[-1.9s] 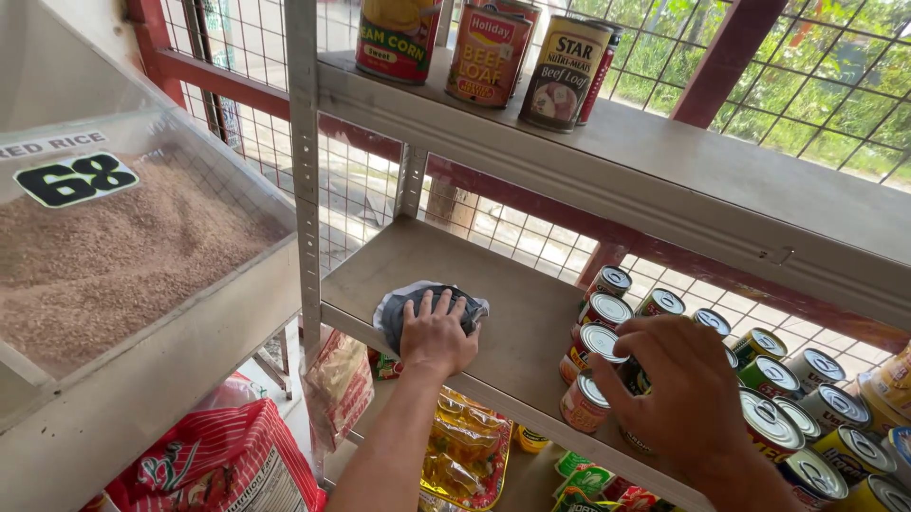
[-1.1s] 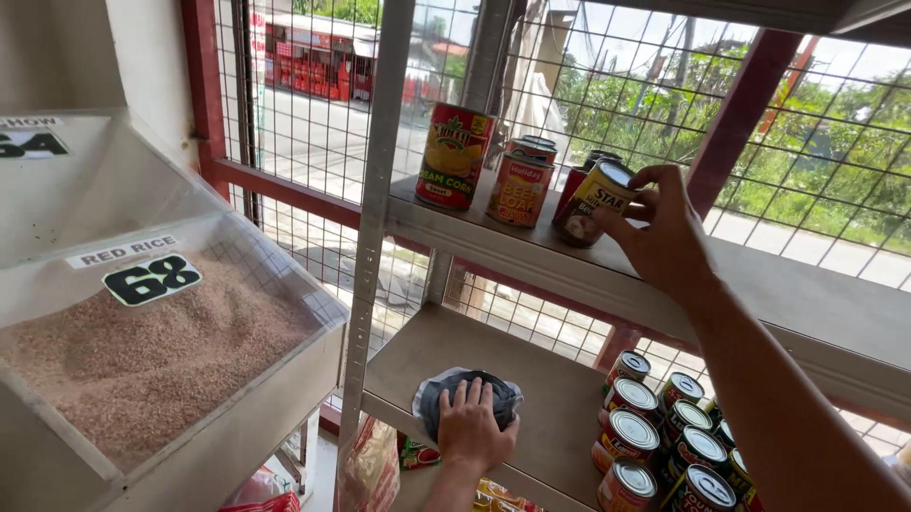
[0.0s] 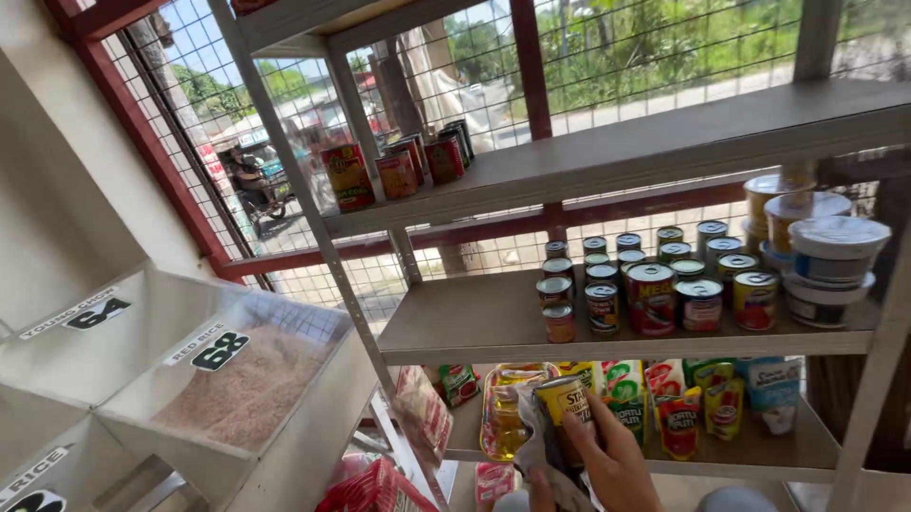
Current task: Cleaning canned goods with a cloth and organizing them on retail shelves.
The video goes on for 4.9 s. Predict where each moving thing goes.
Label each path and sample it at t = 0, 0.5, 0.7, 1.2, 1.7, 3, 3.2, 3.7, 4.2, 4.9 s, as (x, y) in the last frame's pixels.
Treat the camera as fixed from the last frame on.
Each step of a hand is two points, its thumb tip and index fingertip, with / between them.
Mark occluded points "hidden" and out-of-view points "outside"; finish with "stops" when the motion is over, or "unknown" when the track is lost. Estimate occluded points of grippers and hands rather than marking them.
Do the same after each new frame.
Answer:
gray and white cleaning cloth: hidden (581, 486) (572, 484) (581, 472) (612, 476) (558, 448) (586, 458) (570, 445) (562, 433) (585, 451)
yellow and brown Star beef loaf can: (567, 415) (609, 450) (594, 440) (615, 429) (657, 407) (622, 442) (633, 425) (617, 428) (609, 426) (637, 397)
right hand: (572, 424)/(573, 400) (602, 465)/(622, 411) (609, 477)/(613, 398) (598, 476)/(624, 370) (626, 460)/(672, 363) (598, 483)/(647, 384) (605, 467)/(656, 380) (598, 471)/(638, 380) (598, 492)/(631, 370) (604, 431)/(670, 356)

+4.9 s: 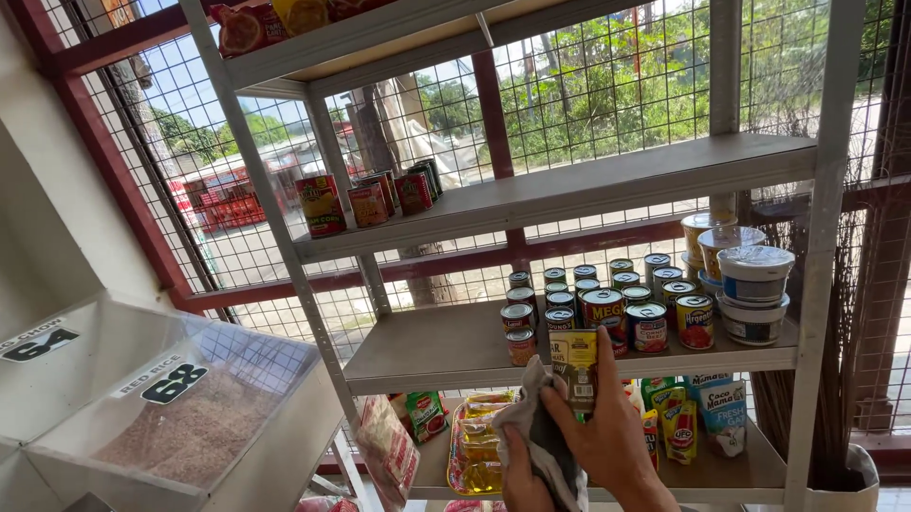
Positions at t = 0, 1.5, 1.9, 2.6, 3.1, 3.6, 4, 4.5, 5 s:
gray and white cleaning cloth: (538, 434) (529, 431) (539, 451) (547, 435) (535, 435) (559, 467) (553, 421) (540, 450) (542, 461)
yellow and brown Star beef loaf can: (575, 370) (570, 380) (555, 403) (584, 376) (578, 389) (574, 383) (592, 381) (571, 388) (547, 409)
left hand: (500, 434)/(531, 420) (487, 420)/(527, 389) (484, 411)/(527, 387) (519, 443)/(550, 400) (506, 434)/(551, 421) (501, 422)/(544, 388) (538, 424)/(573, 403) (485, 414)/(525, 372) (481, 416)/(515, 376)
right hand: (547, 402)/(601, 332) (566, 438)/(568, 333) (548, 458)/(543, 362) (571, 428)/(593, 335) (566, 438)/(593, 342) (561, 436)/(596, 335) (573, 436)/(611, 335) (556, 433)/(563, 358) (556, 468)/(543, 374)

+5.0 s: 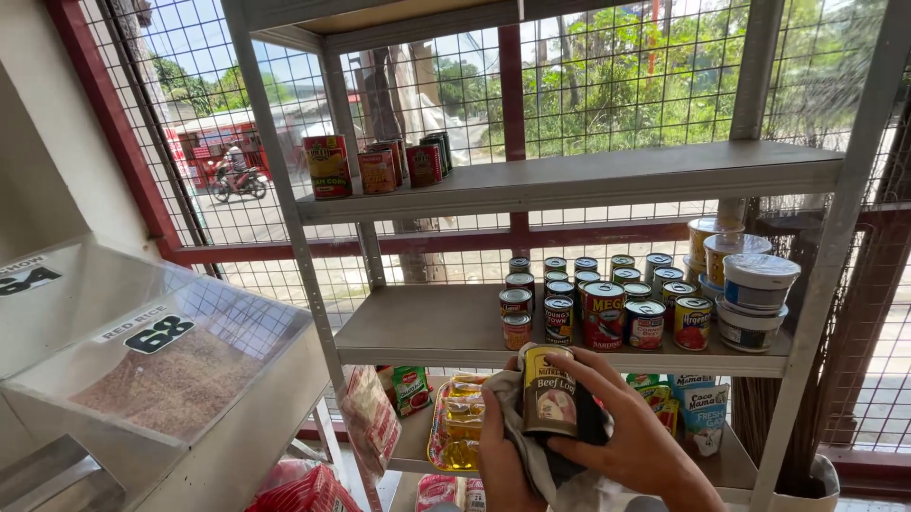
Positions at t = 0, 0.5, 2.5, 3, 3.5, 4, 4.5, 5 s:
gray and white cleaning cloth: (538, 441) (539, 436) hidden hidden hidden (559, 368) (587, 388) (572, 402)
yellow and brown Star beef loaf can: (549, 391) (571, 376) (477, 318) stops
red Jolly can: (424, 165) (424, 165) (408, 162) (416, 103) (533, 306) (601, 378) (636, 401) (612, 405)
left hand: (482, 392)/(518, 358) (508, 432)/(528, 397) unknown
right hand: (553, 447)/(548, 357) (567, 424)/(592, 332) (427, 179)/(431, 161) (439, 134)/(468, 102) (551, 317)/(533, 321) (595, 375)/(584, 360) (629, 380)/(597, 378) (616, 404)/(603, 384)

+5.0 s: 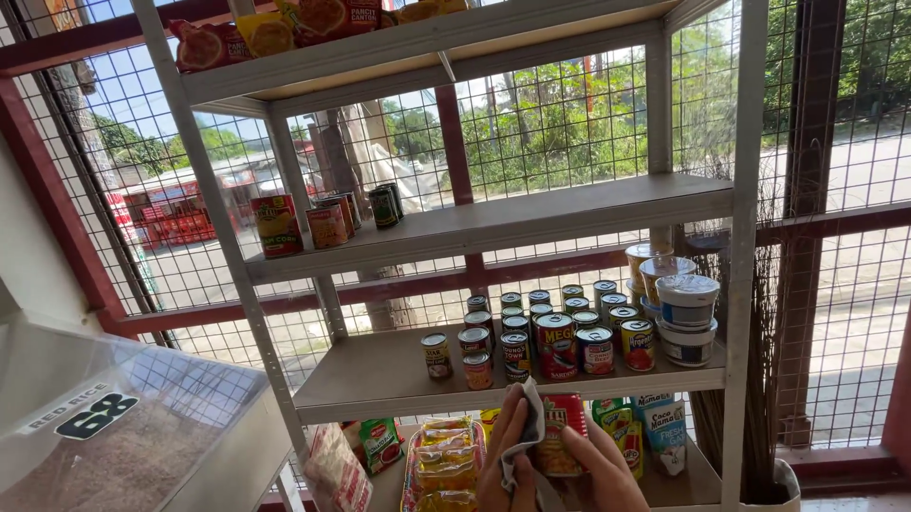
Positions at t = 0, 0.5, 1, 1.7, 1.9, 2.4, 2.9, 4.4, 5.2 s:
gray and white cleaning cloth: (527, 434) (512, 405) (528, 429) (511, 430) (538, 444) (540, 452) (530, 459) (516, 419) (534, 429)
red Jolly can: (561, 432) (560, 417) (549, 397) (554, 428) (568, 410) (575, 409) (570, 421) (547, 445) (578, 418)
left hand: (525, 455)/(530, 406) (544, 443)/(537, 394) (523, 430)/(529, 389) (507, 426)/(513, 388) (530, 430)/(532, 391) (526, 448)/(539, 414) (521, 457)/(537, 426) (512, 437)/(507, 393) (537, 455)/(539, 416)
right hand: (572, 429)/(560, 410) (559, 410)/(541, 405) (566, 402)/(541, 386) (581, 410)/(556, 392) (587, 402)/(565, 381) (578, 401)/(580, 383) (581, 408)/(563, 394) (564, 422)/(541, 418) (580, 397)/(564, 395)

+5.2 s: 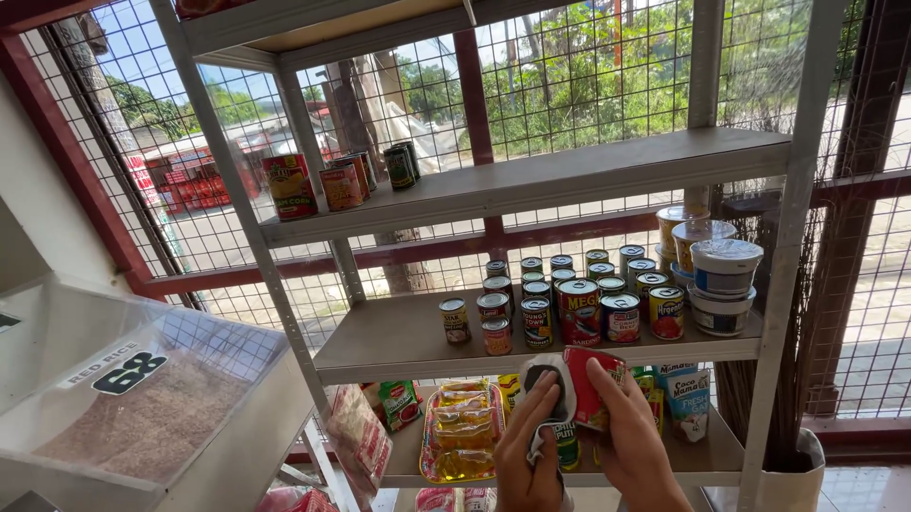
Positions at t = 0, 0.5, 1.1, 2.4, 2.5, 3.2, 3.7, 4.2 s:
gray and white cleaning cloth: (548, 398) (541, 422) (536, 394) (514, 376) (527, 395) (529, 396) (518, 383) (519, 379)
red Jolly can: (594, 388) (582, 382) (568, 391) (553, 376) (562, 378) (574, 363) (561, 381) (557, 392)
left hand: (549, 424)/(554, 385) (532, 421)/(546, 386) (523, 399)/(534, 360) (496, 379)/(513, 334) (505, 384)/(523, 339) (488, 392)/(519, 356) (482, 385)/(508, 344) (500, 394)/(519, 352)
right hand: (597, 367)/(579, 364) (588, 377)/(567, 376) (602, 381)/(571, 372) (569, 396)/(570, 318) (567, 390)/(576, 317) (573, 378)/(567, 354) (579, 380)/(576, 339) (580, 376)/(559, 342)

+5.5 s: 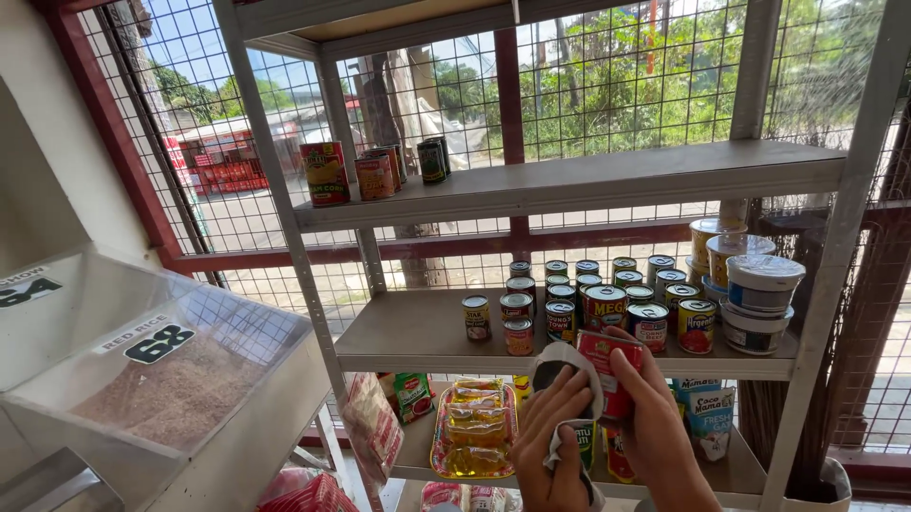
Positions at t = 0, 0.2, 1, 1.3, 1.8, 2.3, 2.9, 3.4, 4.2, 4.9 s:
gray and white cleaning cloth: (567, 391) (556, 398) (569, 419) (547, 439) (553, 451) (540, 454) (548, 419) (546, 401) (525, 410) (560, 456)
red Jolly can: (609, 374) (591, 412) (603, 395) (580, 398) (568, 394) (562, 391) (589, 397) (591, 411) (573, 399) (583, 372)
left hand: (563, 421)/(584, 390) (555, 412)/(565, 371) (563, 418)/(575, 379) (520, 403)/(546, 364) (510, 401)/(532, 361) (498, 403)/(528, 360) (521, 396)/(547, 352) (529, 396)/(550, 353) (514, 399)/(534, 352) (514, 416)/(541, 397)
right hand: (621, 359)/(601, 332) (606, 400)/(588, 348) (600, 395)/(601, 366) (575, 412)/(599, 344) (560, 415)/(577, 338) (546, 436)/(579, 329) (573, 431)/(604, 335) (575, 455)/(590, 351) (561, 458)/(594, 330) (563, 419)/(606, 327)

